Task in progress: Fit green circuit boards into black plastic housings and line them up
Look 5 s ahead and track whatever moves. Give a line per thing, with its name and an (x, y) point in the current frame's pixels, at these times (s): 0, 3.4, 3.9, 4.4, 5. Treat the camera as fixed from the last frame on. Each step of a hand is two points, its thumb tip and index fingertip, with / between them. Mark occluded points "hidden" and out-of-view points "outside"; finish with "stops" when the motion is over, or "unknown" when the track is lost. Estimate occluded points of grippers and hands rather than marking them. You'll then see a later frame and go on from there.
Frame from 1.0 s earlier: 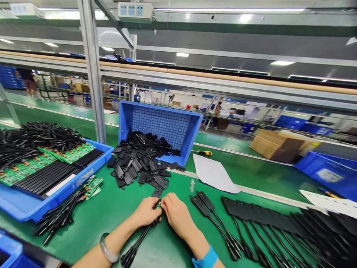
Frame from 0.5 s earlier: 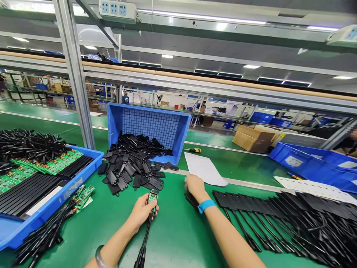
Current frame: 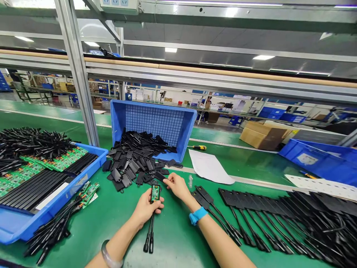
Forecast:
black housing with green circuit board and cables: (156, 194) (227, 194) stops
right hand: (164, 180)/(168, 182) (263, 196)/(279, 193) (267, 199)/(279, 193) (268, 200)/(273, 195) (156, 215)/(149, 208)

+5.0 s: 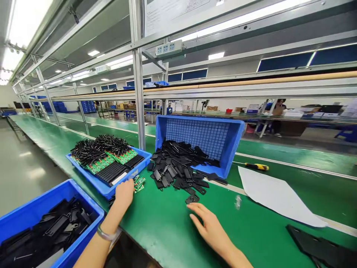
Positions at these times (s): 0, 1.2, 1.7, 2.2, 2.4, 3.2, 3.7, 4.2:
green circuit board with black cables: (137, 183) hidden hidden (208, 192) (204, 197) (199, 198) (197, 200) (196, 200)

